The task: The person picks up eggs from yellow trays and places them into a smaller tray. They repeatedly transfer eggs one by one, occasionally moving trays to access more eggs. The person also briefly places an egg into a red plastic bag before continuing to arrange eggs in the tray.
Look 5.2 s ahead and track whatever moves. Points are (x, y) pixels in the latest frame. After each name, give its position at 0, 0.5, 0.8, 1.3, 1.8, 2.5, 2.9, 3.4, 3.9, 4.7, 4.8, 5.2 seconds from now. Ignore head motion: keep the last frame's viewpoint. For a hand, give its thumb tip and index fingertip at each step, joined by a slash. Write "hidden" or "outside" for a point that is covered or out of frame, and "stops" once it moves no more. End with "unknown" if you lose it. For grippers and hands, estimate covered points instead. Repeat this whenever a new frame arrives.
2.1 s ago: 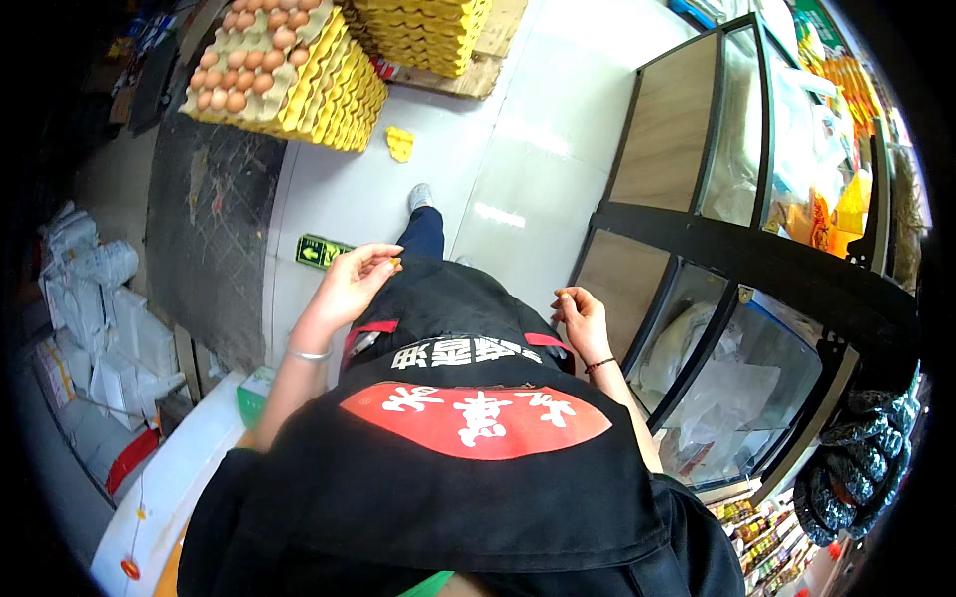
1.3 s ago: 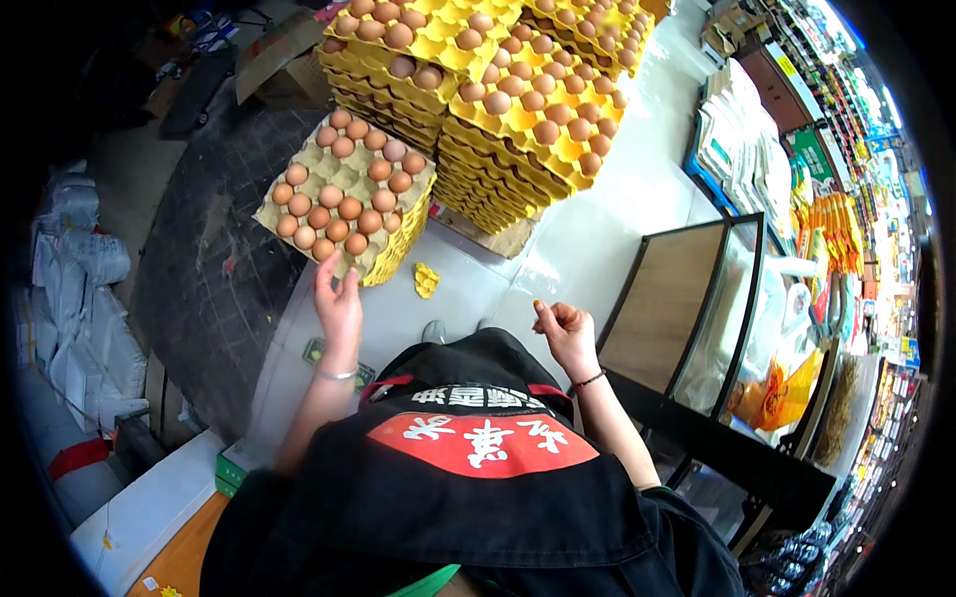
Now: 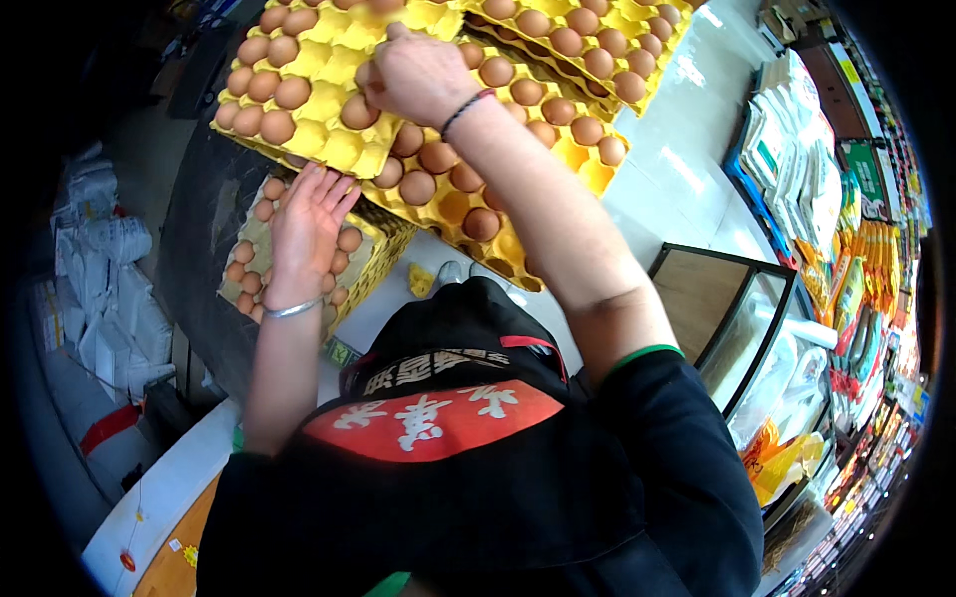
brown egg: (369, 75) (479, 91) (482, 100) (493, 108) stops
brown egg: (550, 185) (550, 185) (550, 185) (550, 185) (550, 185) (550, 186) (560, 187) (557, 185) (384, 225) (343, 225) (348, 223) (353, 221)
brown egg: (358, 112) (358, 112) (358, 112) (358, 112) (358, 112) (358, 112) (358, 112) (358, 112) (358, 112) (437, 122) (500, 144) (520, 163)
left hand: (314, 171)/(326, 160) (318, 172)/(326, 161) (321, 170)/(329, 159) (336, 204)/(343, 183) (406, 227)/(415, 209) (415, 234)/(427, 222) (428, 219)/(443, 212) (430, 216)/(446, 209) (352, 192)/(386, 178) (327, 192)/(348, 186) (332, 187)/(354, 183) (335, 177)/(362, 177)
right hand: (375, 91)/(384, 84) (473, 100)/(486, 80) (485, 110)/(495, 89) (661, 195)/(662, 185) (574, 208)/(556, 169) (568, 195)/(546, 179) (577, 205)/(551, 177) (573, 203)/(545, 161) (372, 241)/(350, 182) (436, 147)/(449, 105) (502, 162)/(511, 126) (525, 178)/(535, 148)

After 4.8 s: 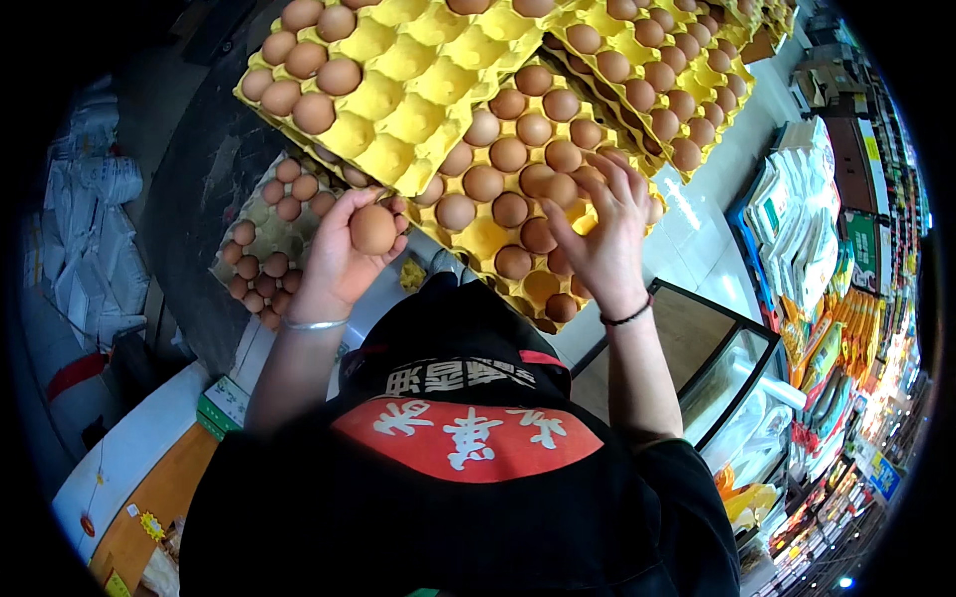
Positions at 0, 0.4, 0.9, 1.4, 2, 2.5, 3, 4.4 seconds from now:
brown egg: (533, 3) (533, 3) hidden hidden (528, 3) outside (489, 240) (512, 262)
brown egg: outside outside outside outside outside outside hidden (619, 203)
left hand: (366, 192)/(390, 192) (372, 182)/(401, 186) (371, 180)/(403, 186) (371, 177)/(396, 186) (384, 184)/(409, 189) (385, 183)/(409, 189) (380, 179)/(405, 180) (375, 179)/(395, 184)
right hand: (555, 208)/(574, 174) (567, 222)/(583, 194) (635, 221)/(633, 225) (646, 222)/(645, 218) (514, 21)/outside (531, 2)/outside (501, 263)/(500, 223) (619, 213)/(633, 197)

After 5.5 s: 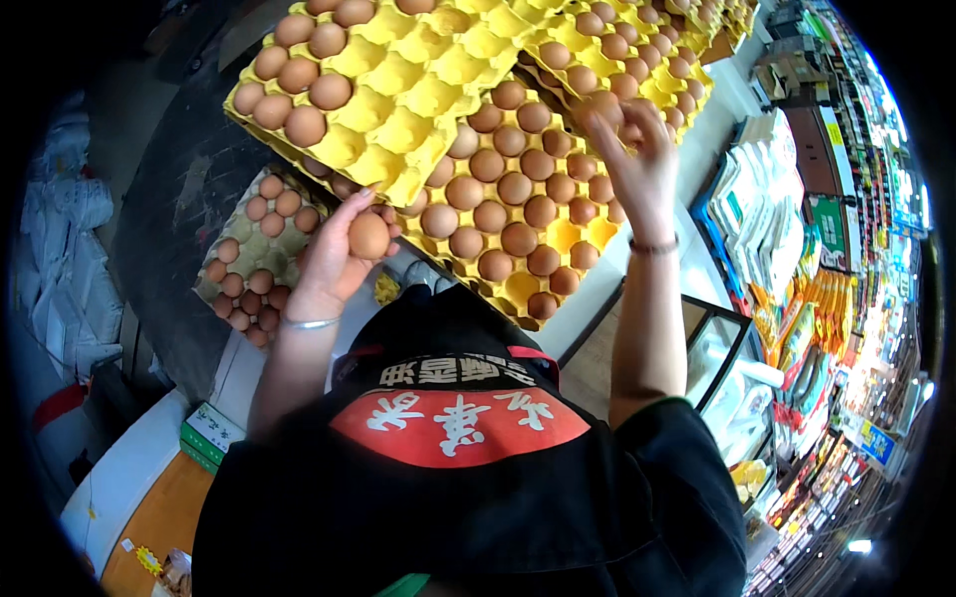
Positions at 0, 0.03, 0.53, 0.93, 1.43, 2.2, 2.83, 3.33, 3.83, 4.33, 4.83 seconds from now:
brown egg: (597, 113) (622, 163) (607, 231) hidden hidden hidden hidden hidden hidden hidden hidden
pale egg: hidden hidden hidden outside (502, 74) (564, 234) stops
brown egg: outside outside outside outside outside outside (414, 2) (587, 27) hidden hidden hidden
right hand: (596, 138)/(617, 126) (606, 165)/(625, 154) (597, 228)/(615, 220) outside outside (563, 243)/(576, 220) (407, 13)/(438, 4) (575, 35)/(601, 39) outside outside outside

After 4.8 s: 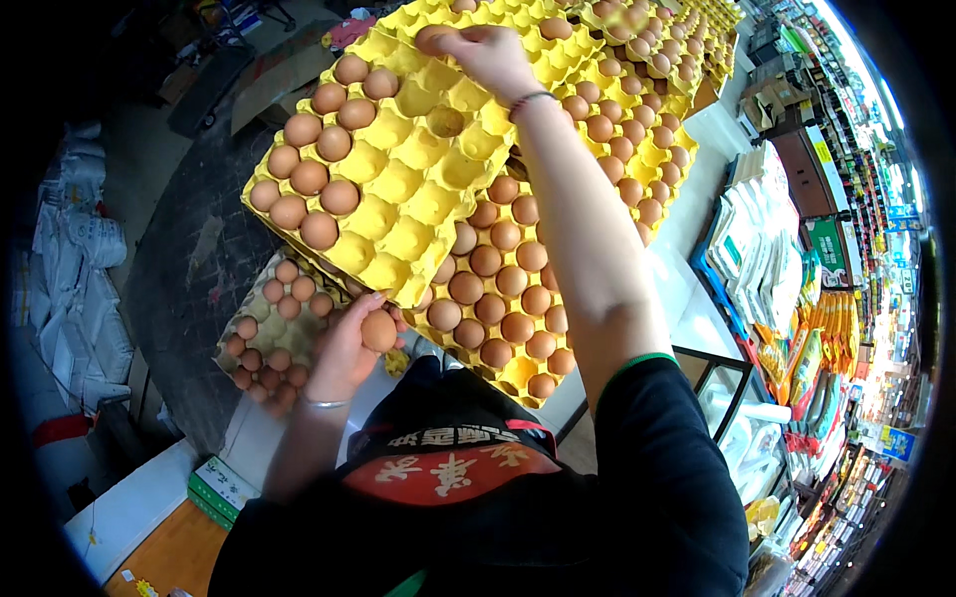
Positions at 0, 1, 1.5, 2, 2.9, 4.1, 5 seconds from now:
brown egg: (379, 84) (383, 86) (608, 120) (613, 115) hidden hidden hidden
brown egg: (351, 69) (351, 69) (351, 69) (351, 69) (410, 50) hidden hidden
brown egg: (329, 97) (329, 97) (329, 97) (329, 97) (329, 97) (326, 100) (640, 90)
right hand: (440, 44)/(454, 50) (381, 90)/(404, 77) (599, 121)/(619, 126) (600, 117)/(611, 128) (409, 52)/(431, 50) (327, 101)/(353, 87) (634, 86)/(644, 102)

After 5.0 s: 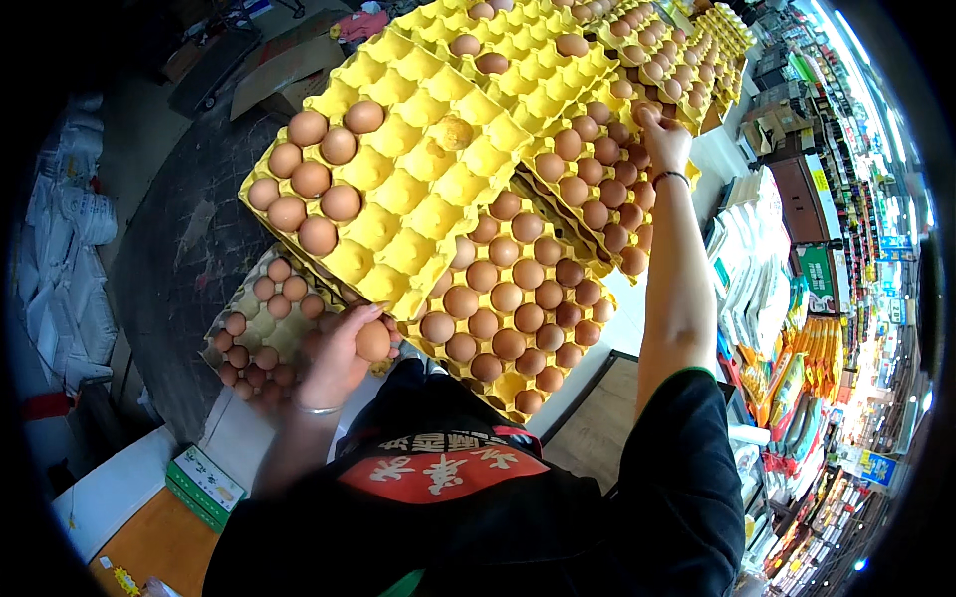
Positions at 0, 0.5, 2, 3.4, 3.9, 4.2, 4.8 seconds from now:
brown egg: (373, 340) (377, 342) (379, 343) (363, 342) (381, 342) (390, 342) (388, 364)
left hand: (372, 307)/(386, 306) (376, 307)/(391, 310) (378, 305)/(395, 310) (362, 302)/(375, 306) (377, 303)/(394, 305) (385, 301)/(403, 303) (376, 331)/(395, 316)
right hand: (641, 109)/(649, 124) (422, 105)/(430, 87) (564, 66)/(587, 61) (683, 162)/(694, 167) (620, 166)/(617, 164) (470, 272)/(462, 265) (466, 305)/(457, 295)

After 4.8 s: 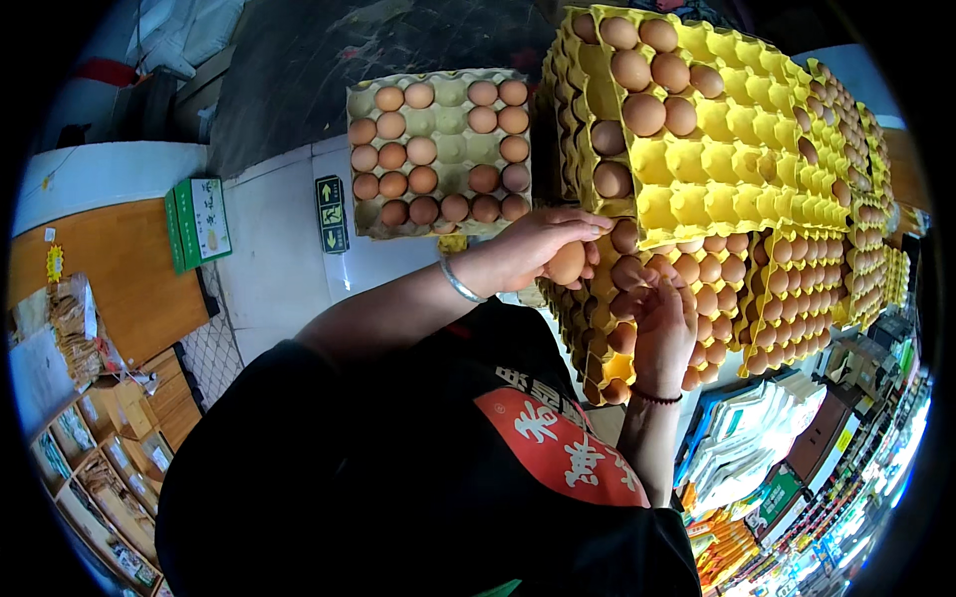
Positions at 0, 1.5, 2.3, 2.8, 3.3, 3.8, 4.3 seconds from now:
brown egg: (565, 261) (360, 231) (356, 222) stops
brown egg: (644, 113) (648, 117) (662, 109) (490, 148) (478, 147) (478, 147) hidden
brown egg: (680, 115) (680, 115) (680, 115) (680, 115) (645, 77) (668, 83) (467, 153)
left hand: (590, 227)/(608, 230) (356, 203)/(357, 191) (358, 192)/(368, 185) stops
right hand: (666, 279)/(660, 264) (636, 109)/(679, 113) (642, 106)/(678, 117) (482, 156)/(506, 136) (605, 55)/(642, 62) (635, 61)/(668, 74) (455, 160)/(475, 142)

